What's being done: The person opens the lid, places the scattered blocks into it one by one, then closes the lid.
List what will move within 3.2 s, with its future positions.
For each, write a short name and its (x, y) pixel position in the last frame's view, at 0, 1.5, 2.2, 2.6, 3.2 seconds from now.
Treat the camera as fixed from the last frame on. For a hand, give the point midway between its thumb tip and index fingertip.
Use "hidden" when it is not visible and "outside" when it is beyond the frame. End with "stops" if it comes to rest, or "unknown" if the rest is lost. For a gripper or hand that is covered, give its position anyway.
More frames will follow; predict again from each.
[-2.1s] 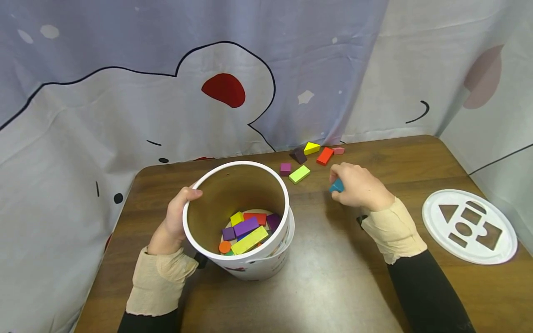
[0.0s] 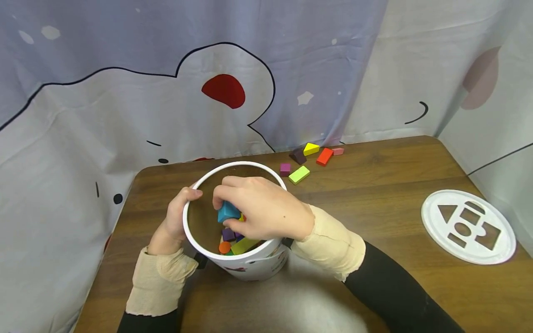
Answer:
right hand: (222, 213) (217, 213) (244, 183) (275, 164) unknown

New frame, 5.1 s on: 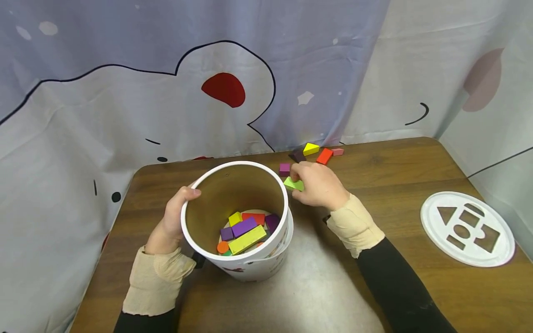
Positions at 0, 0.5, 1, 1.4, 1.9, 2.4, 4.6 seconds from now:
lime green rectangular block: (294, 185) (290, 165) (264, 185) (251, 207) (246, 216) (257, 242) (257, 242)
right hand: (293, 185) (289, 167) (266, 188) (253, 209) (246, 218) (241, 218) unknown

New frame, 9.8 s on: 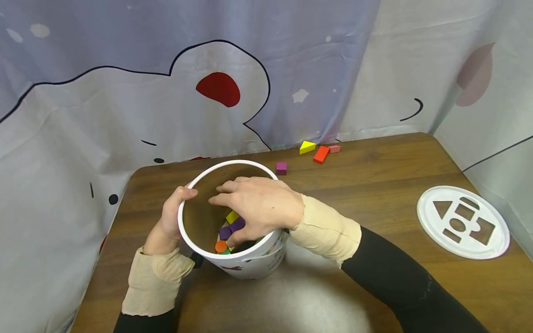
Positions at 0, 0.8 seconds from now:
right hand: (218, 221) (232, 169)

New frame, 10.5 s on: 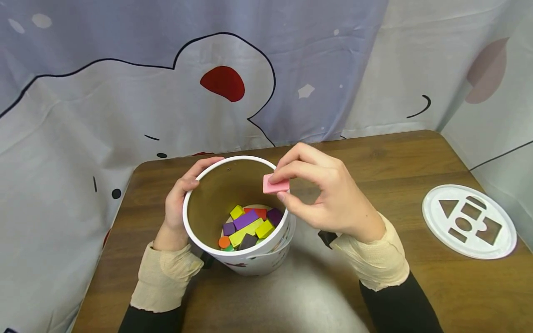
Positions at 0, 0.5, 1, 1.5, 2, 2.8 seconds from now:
pink block: (276, 184) (237, 223) (234, 221) hidden hidden hidden
right hand: (273, 187) (236, 223) (234, 224) (227, 216) (235, 198) (277, 155)

